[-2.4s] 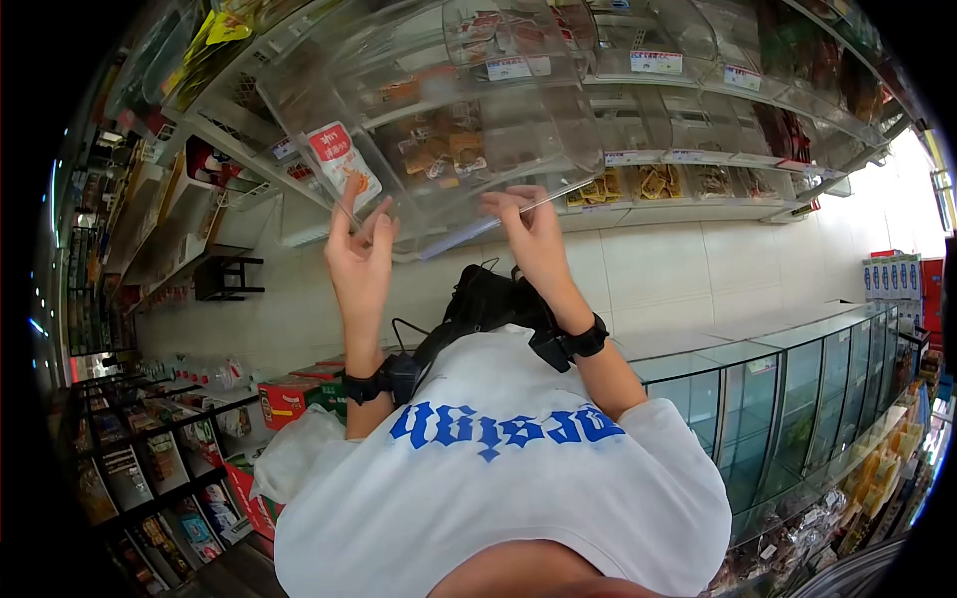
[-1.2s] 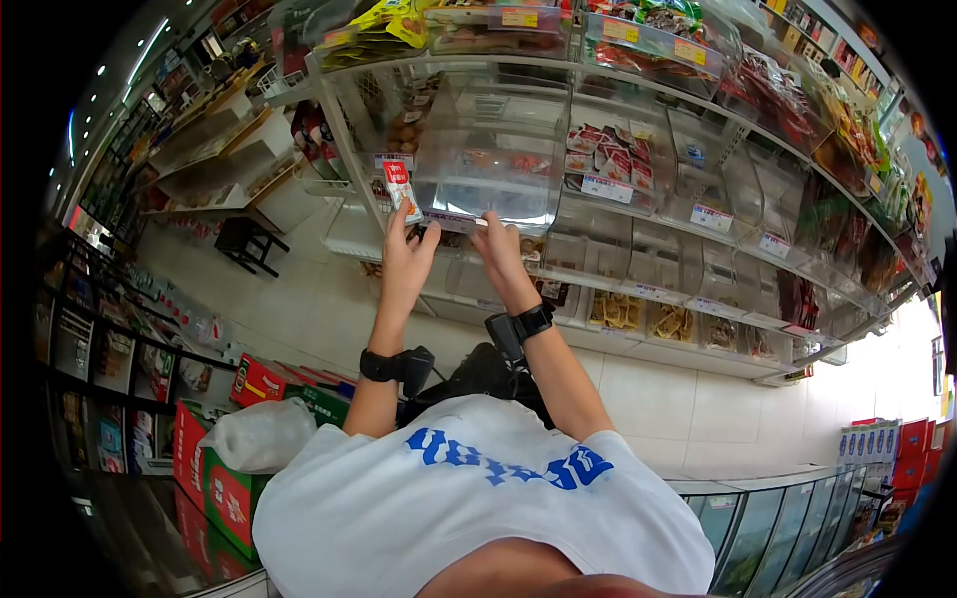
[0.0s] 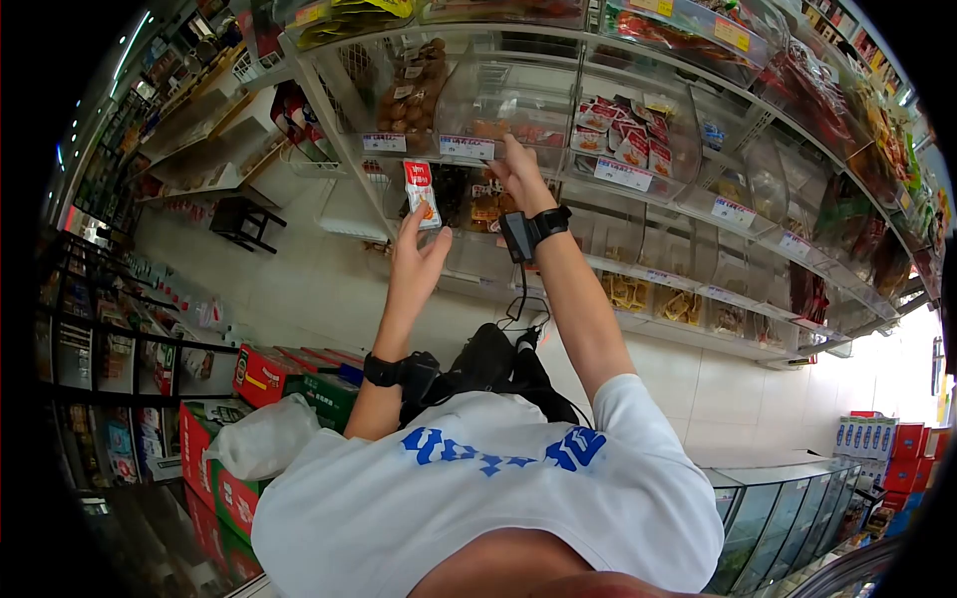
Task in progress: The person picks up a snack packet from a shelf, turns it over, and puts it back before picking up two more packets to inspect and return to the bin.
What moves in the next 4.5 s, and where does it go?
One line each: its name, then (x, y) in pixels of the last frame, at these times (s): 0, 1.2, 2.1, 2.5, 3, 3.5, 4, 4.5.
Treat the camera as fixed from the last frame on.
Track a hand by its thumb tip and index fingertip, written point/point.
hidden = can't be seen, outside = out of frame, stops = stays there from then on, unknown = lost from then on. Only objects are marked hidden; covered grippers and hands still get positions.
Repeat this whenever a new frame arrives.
red and white snack packet: (422, 194) (509, 211) (542, 116) (532, 127) (540, 139) (540, 146) stops
left hand: (446, 229)/(426, 203) (500, 236)/(497, 222) (520, 105)/(517, 114) (530, 111)/(526, 125) (544, 134)/(537, 137) (545, 142)/(534, 142) (543, 138)/(534, 145) (536, 130)/(538, 124)
right hand: (505, 133)/(502, 144) (523, 234)/(523, 219) (515, 141)/(523, 134) (519, 148)/(528, 134) (560, 166)/(559, 159) (648, 126)/(648, 128) (617, 156)/(644, 141) (638, 140)/(652, 142)

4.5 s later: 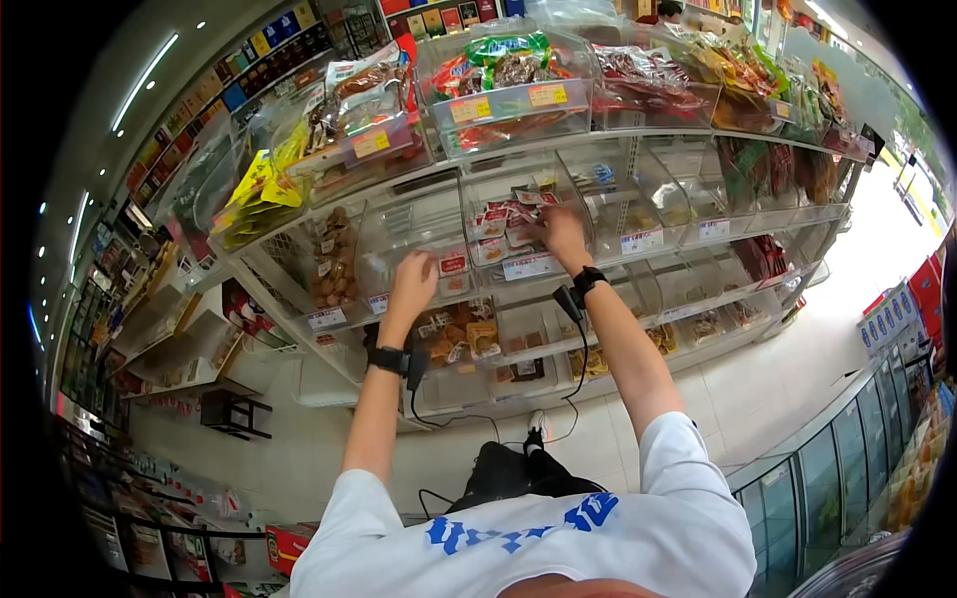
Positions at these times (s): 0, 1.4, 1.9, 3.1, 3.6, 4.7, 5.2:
red and white snack packet: (526, 227) (420, 408) (376, 387) (379, 426) (389, 441) (387, 416) (395, 435)
left hand: (438, 265)/(438, 258) (394, 400)/(399, 396) (370, 398)/(368, 388) (378, 431)/(382, 426) (380, 430)/(391, 441) (384, 412)/(399, 398) (377, 418)/(390, 416)
right hand: (529, 227)/(543, 222) (433, 399)/(443, 403) (386, 389)/(393, 392) (376, 409)/(384, 410) (385, 398)/(388, 408) (398, 438)/(387, 406) (399, 430)/(408, 427)

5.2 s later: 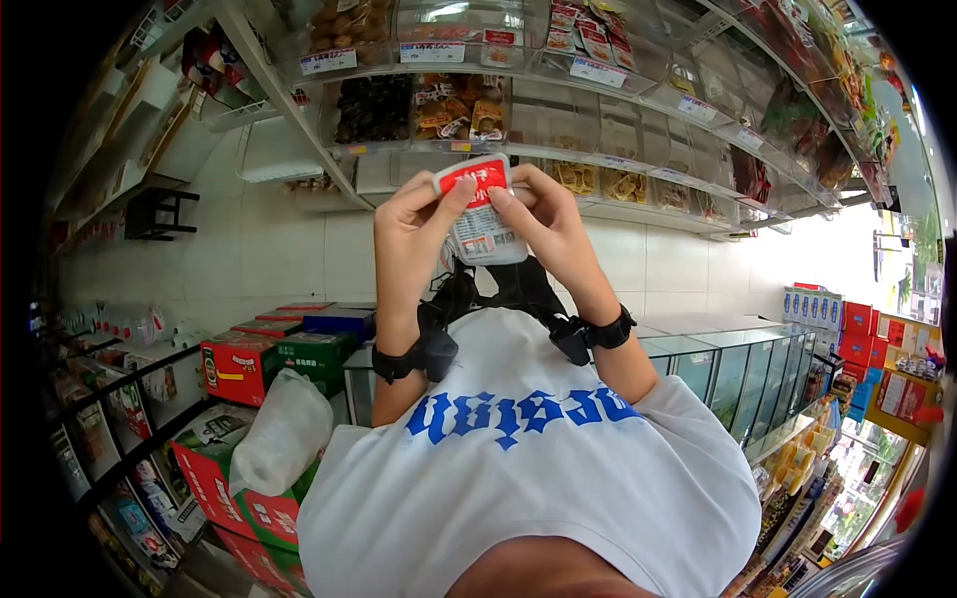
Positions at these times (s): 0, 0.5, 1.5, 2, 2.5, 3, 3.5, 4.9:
red and white snack packet: (481, 209) (471, 182) (461, 179) (484, 185) (480, 188) (495, 184) (507, 202) (474, 36)
left hand: (468, 184)/(472, 183) (454, 169)/(465, 184) (470, 173)/(468, 173) (473, 172)/(476, 182) (476, 175)/(480, 188) (481, 156)/(490, 173) (517, 196)/(516, 189) (493, 26)/(485, 29)
right hand: (494, 204)/(495, 201) (477, 208)/(496, 169) (493, 208)/(490, 173) (515, 194)/(507, 181) (501, 205)/(503, 189) (527, 183)/(518, 203) (534, 168)/(531, 186) (497, 40)/(494, 40)

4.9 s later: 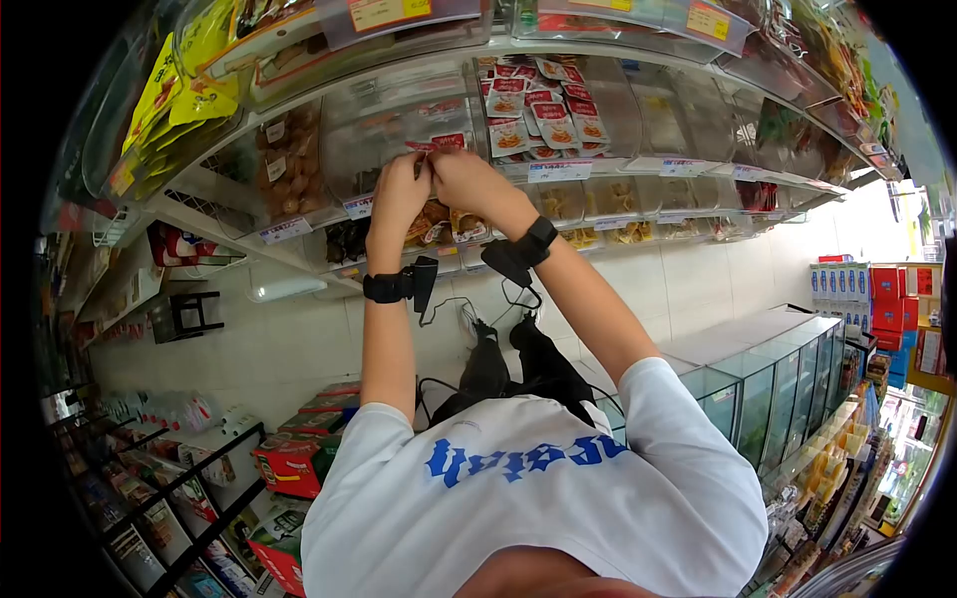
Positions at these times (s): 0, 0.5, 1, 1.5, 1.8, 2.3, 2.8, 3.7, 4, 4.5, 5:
red and white snack packet: (555, 126) (560, 125) (556, 142) (529, 250) (548, 255) (554, 309) (539, 296) (563, 386) (580, 391) (563, 344) (574, 383)
left hand: (428, 158)/(424, 157) (478, 180)/(463, 171) (530, 242)/(525, 235) (540, 236)/(553, 227) (577, 262)/(575, 255) (581, 321)/(579, 307) (574, 353)/(543, 292) (554, 423)/(562, 404) (571, 434)/(574, 410) (609, 421)/(615, 378) (576, 411)/(573, 396)
right hand: (437, 174)/(436, 170) (579, 133)/(577, 131) (557, 153)/(564, 150) (603, 314)/(596, 289) (588, 294)/(575, 289) (601, 311)/(590, 307) (589, 331)/(567, 291) (605, 406)/(583, 388) (631, 424)/(607, 394) (584, 427)/(598, 395) (597, 414)/(589, 386)

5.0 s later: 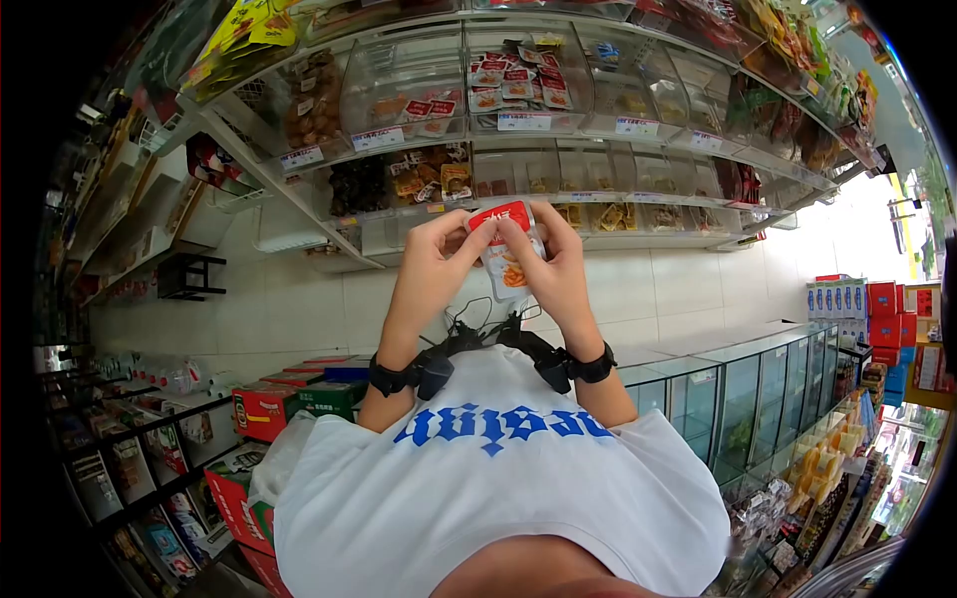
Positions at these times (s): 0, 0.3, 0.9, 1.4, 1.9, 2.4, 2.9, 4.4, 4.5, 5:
red and white snack packet: (508, 250) (514, 260) (517, 254) (502, 227) (477, 215) (497, 236) (488, 235) (524, 258) (523, 253) (510, 220)
left hand: (490, 225)/(493, 226) (499, 230)/(502, 240) (495, 226)/(501, 237) (479, 209)/(485, 217) (461, 200)/(473, 194) (481, 219)/(482, 211) (455, 202)/(472, 210) (521, 263)/(517, 261) (517, 256)/(513, 255) (498, 221)/(500, 236)
right hand: (506, 223)/(505, 211) (530, 212)/(513, 216) (535, 220)/(511, 224) (529, 221)/(512, 208) (493, 241)/(507, 193) (512, 238)/(504, 221) (498, 228)/(529, 174) (530, 212)/(529, 210) (542, 202)/(535, 202) (549, 189)/(527, 211)

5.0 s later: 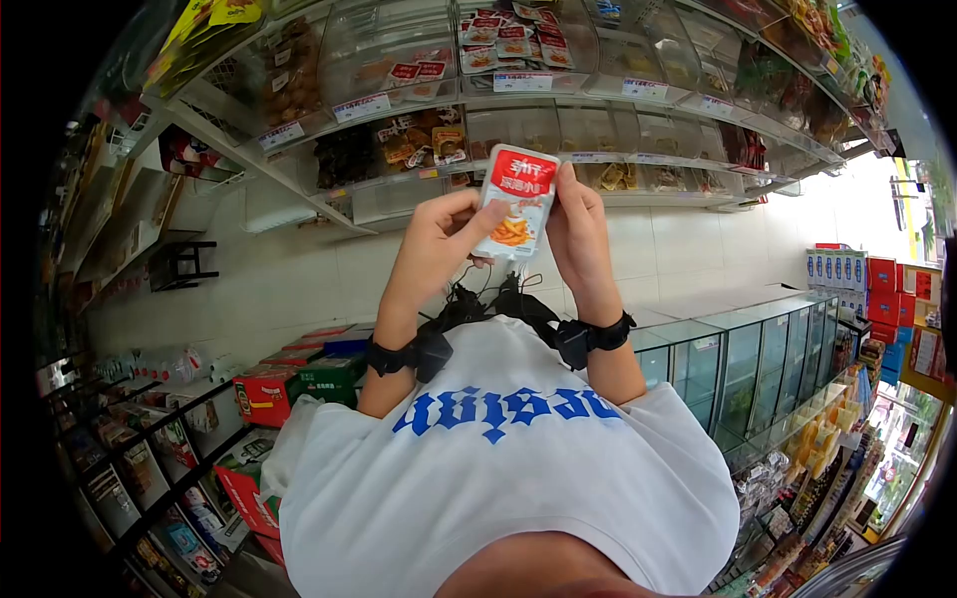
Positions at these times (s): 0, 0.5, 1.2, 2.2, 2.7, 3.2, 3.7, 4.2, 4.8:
red and white snack packet: (516, 202) (502, 155) (394, 43) (408, 68) (413, 78) stops
red and white snack packet: (513, 42) (513, 42) (513, 42) (513, 41) (509, 45) (509, 152) (511, 159) (516, 208) (522, 228)
left hand: (503, 204)/(505, 219) (492, 163)/(495, 177) (404, 47)/(393, 39) (443, 53)/(446, 57) (436, 99)/(445, 100) (488, 124)/(487, 134) (507, 177)/(483, 139) (478, 177)/(478, 165) (504, 198)/(505, 179)
right hand: (560, 166)/(536, 190) (530, 139)/(517, 148) (410, 48)/(414, 43) (506, 51)/(524, 50) (523, 47)/(527, 43) (518, 161)/(505, 164) (535, 165)/(530, 140) (510, 216)/(506, 205) (539, 197)/(534, 202)

